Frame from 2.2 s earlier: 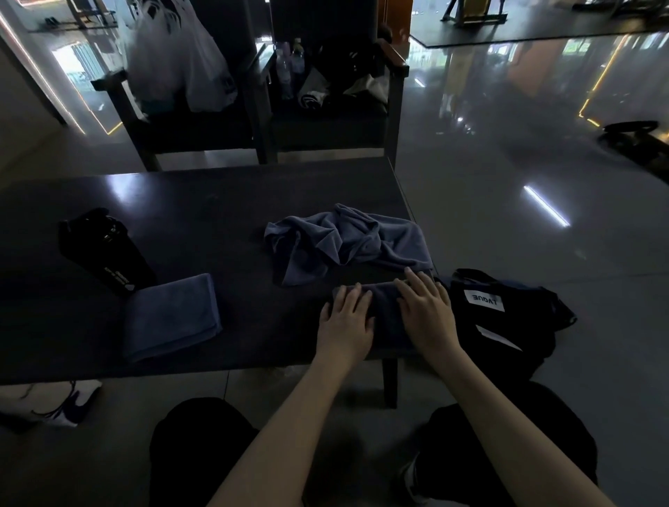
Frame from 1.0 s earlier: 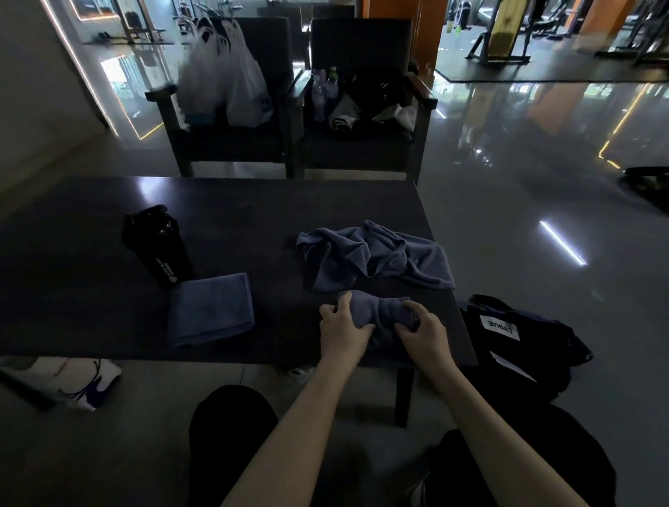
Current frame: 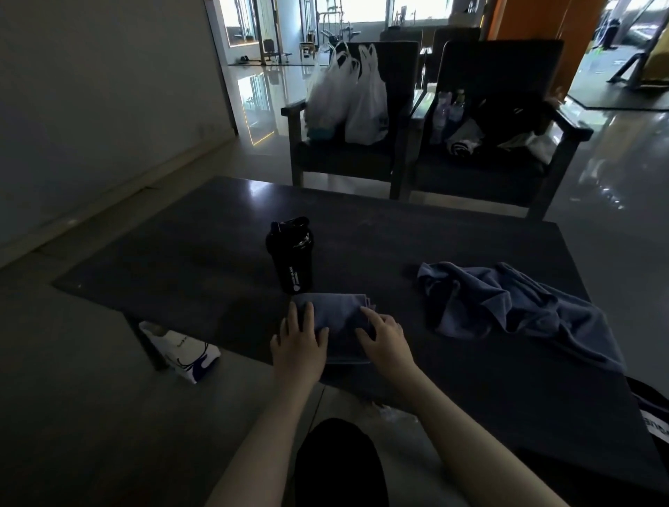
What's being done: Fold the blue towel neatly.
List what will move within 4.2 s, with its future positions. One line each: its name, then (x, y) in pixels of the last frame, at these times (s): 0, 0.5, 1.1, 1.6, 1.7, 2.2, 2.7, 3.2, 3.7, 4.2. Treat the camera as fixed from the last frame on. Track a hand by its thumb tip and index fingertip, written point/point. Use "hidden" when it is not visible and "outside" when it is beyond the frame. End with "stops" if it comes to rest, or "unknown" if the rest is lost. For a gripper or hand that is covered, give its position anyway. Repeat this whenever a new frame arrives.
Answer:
blue Yoga Fitness towel: (514, 307) (514, 307) (514, 307) (521, 304) (523, 306) (544, 328) (551, 342) (571, 376) (515, 319) (492, 306)
left hand: (325, 325)/(306, 300) (372, 316)/(359, 288) (462, 335)/(456, 312) (467, 327)/(466, 328) (478, 329)/(479, 331) (501, 335)/(496, 335) (522, 373)/(513, 375) (483, 399)/(491, 395) (430, 243)/(426, 246) (414, 223)/(413, 223)
right hand: (357, 328)/(363, 304) (420, 328)/(424, 303) (523, 352)/(524, 325) (507, 354)/(507, 316) (502, 355)/(496, 312) (528, 351)/(525, 349) (591, 309)/(583, 338) outside (638, 264)/(665, 291) (562, 226)/(557, 247)

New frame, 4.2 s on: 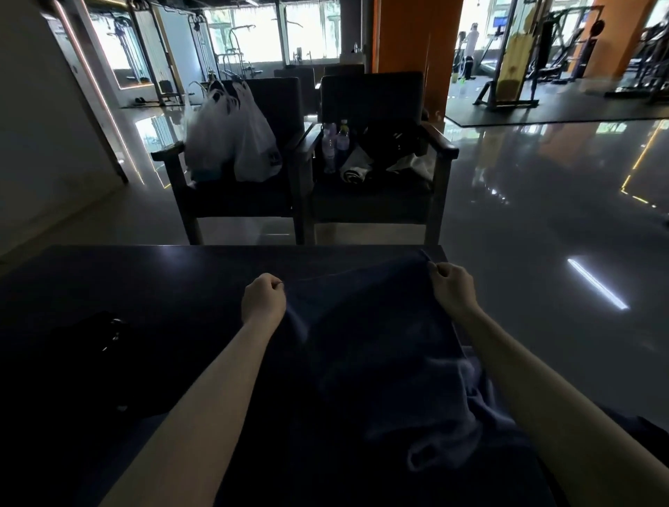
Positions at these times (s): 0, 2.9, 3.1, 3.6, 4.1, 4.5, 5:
blue Yoga Fitness towel: (382, 366) outside outside outside outside outside outside
left hand: (277, 283)/(278, 282) outside outside outside outside outside outside
right hand: (431, 262)/(431, 287) outside outside outside outside outside outside

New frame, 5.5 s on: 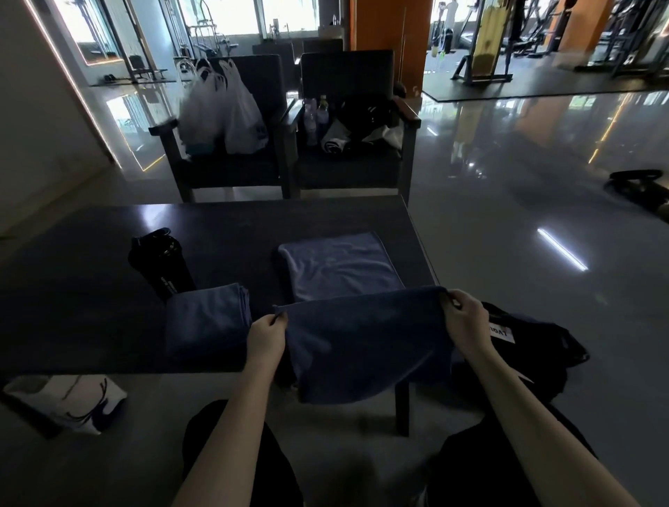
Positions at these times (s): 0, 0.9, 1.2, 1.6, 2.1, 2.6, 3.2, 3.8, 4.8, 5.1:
left hand: (283, 309)/(291, 325) (317, 305)/(311, 317) (311, 300)/(305, 308) (317, 307)/(303, 306) (300, 302)/(291, 311) (326, 319)/(309, 302) (316, 305)/(304, 289) (294, 296)/(290, 300) (311, 311)/(296, 293) (314, 306)/(298, 289)
right hand: (443, 293)/(435, 298) (402, 299)/(413, 302) (405, 296)/(415, 302) (405, 295)/(413, 297) (408, 295)/(421, 302) (384, 311)/(387, 305) (389, 303)/(398, 286) (407, 298)/(414, 294) (393, 303)/(400, 293) (396, 302)/(406, 282)

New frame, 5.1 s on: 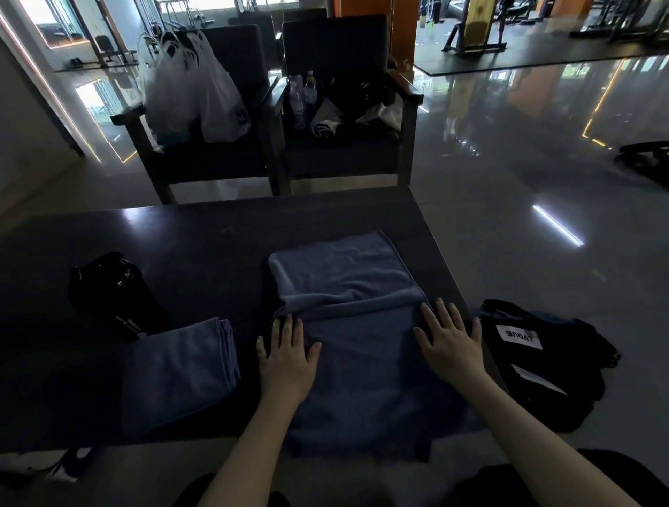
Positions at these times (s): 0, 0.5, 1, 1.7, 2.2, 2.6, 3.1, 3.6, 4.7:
blue Yoga Fitness towel: (361, 342) (364, 344) (361, 329) (356, 328) (357, 333) (357, 339) (357, 335) stops
left hand: (316, 338)/(294, 315) (325, 352)/(301, 326) (330, 342)/(312, 316) (297, 359)/(285, 342) (293, 383)/(281, 378) (279, 391)/(281, 399) (268, 378)/(283, 373) (277, 422)/(291, 409) (316, 390)/(306, 359)
right hand: (417, 326)/(427, 299) (424, 333)/(428, 305) (415, 327)/(422, 307) (412, 338)/(423, 312) (402, 371)/(414, 345) (417, 419)/(423, 354) (413, 418)/(424, 354) (421, 410)/(423, 355) (424, 389)/(424, 355)

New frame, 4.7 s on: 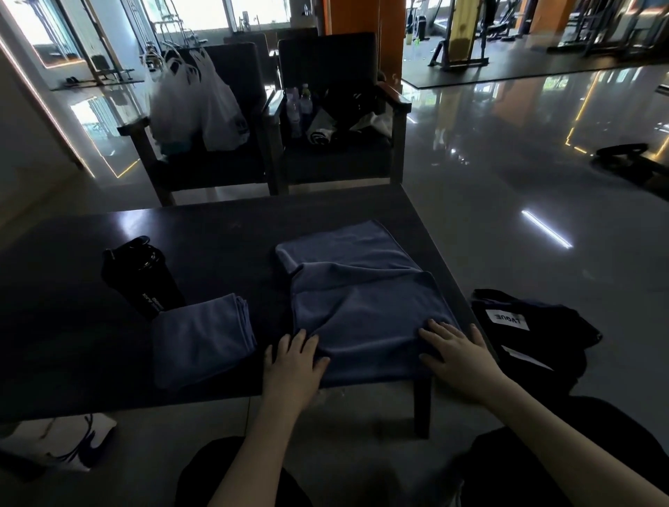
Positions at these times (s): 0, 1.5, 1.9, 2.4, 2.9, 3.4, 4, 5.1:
blue Yoga Fitness towel: (363, 304) (364, 313) (363, 313) (365, 316) (371, 312) (373, 310) (372, 308) (375, 300)
left hand: (324, 351)/(314, 328) (332, 315)/(315, 289) (325, 313)/(311, 289) (310, 265)/(305, 254) (318, 248)/(304, 245) (317, 252)/(302, 244) (312, 237)/(303, 240) (306, 240)/(304, 241)
right hand: (419, 348)/(418, 321) (401, 308)/(412, 285) (401, 310)/(412, 285) (400, 272)/(399, 255) (405, 262)/(405, 255) (409, 265)/(409, 257) (408, 237)/(416, 232) (429, 243)/(430, 242)

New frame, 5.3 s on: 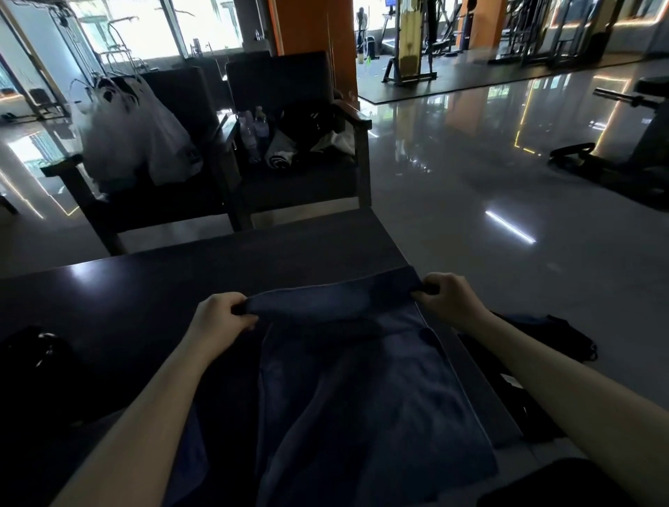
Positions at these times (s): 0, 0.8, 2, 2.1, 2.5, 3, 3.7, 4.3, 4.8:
blue Yoga Fitness towel: (361, 382) (360, 409) (363, 406) (364, 406) (363, 407) (364, 408) (355, 380) (353, 406) (354, 426)
left hand: (254, 318)/(256, 317) (239, 394)/(250, 397) (256, 334)/(249, 344) (260, 332)/(252, 332) (274, 339)/(270, 335) (288, 370)/(277, 358) (264, 336)/(261, 335) (232, 379)/(245, 391) (236, 418)/(244, 424)
right hand: (415, 293)/(426, 298) (453, 377)/(445, 375) (419, 315)/(425, 302) (416, 319)/(414, 292) (421, 318)/(415, 307) (425, 336)/(424, 332) (424, 302)/(416, 307) (434, 355)/(424, 343) (455, 409)/(447, 397)

